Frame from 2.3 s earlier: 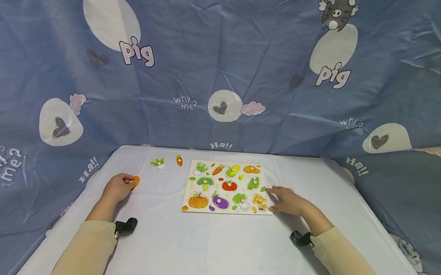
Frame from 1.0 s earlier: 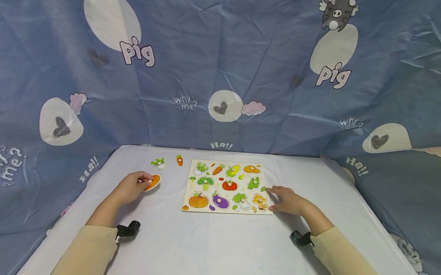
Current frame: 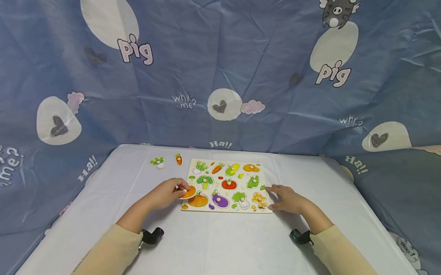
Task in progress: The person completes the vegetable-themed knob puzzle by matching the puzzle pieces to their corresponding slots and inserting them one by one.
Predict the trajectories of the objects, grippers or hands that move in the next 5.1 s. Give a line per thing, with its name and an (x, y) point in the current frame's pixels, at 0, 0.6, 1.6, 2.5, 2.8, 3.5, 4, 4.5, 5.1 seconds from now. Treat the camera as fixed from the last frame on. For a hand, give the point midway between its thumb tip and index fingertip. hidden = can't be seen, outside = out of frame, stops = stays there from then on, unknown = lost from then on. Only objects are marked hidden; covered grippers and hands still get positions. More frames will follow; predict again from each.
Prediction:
orange pumpkin puzzle piece: (187, 192) (197, 200) stops
left hand: (183, 192) (192, 197) (194, 199) (178, 174) (169, 165) (155, 160) (156, 161) (154, 161) (155, 157)

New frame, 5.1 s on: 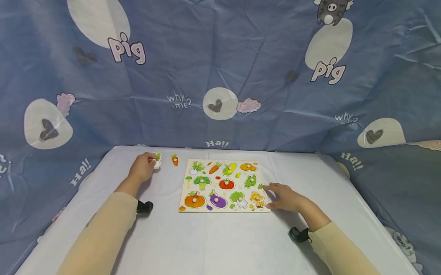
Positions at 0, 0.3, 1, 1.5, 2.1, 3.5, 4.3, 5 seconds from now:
white radish puzzle piece with green leaves: (157, 161) (164, 161) (185, 165) (196, 168) stops
left hand: (151, 159) (159, 160) (181, 165) (190, 168) (190, 167) (187, 161) (170, 158) (173, 160)

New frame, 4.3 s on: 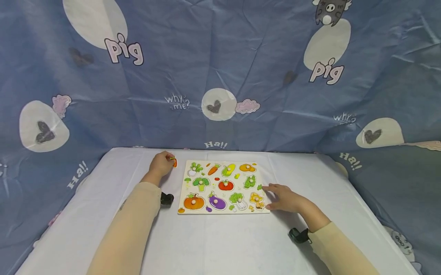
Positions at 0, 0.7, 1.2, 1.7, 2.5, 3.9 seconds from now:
orange carrot puzzle piece: (174, 162) (174, 162) (174, 163) (180, 161) (203, 166) hidden
left hand: (169, 159) (171, 161) (171, 163) (176, 160) (200, 165) unknown

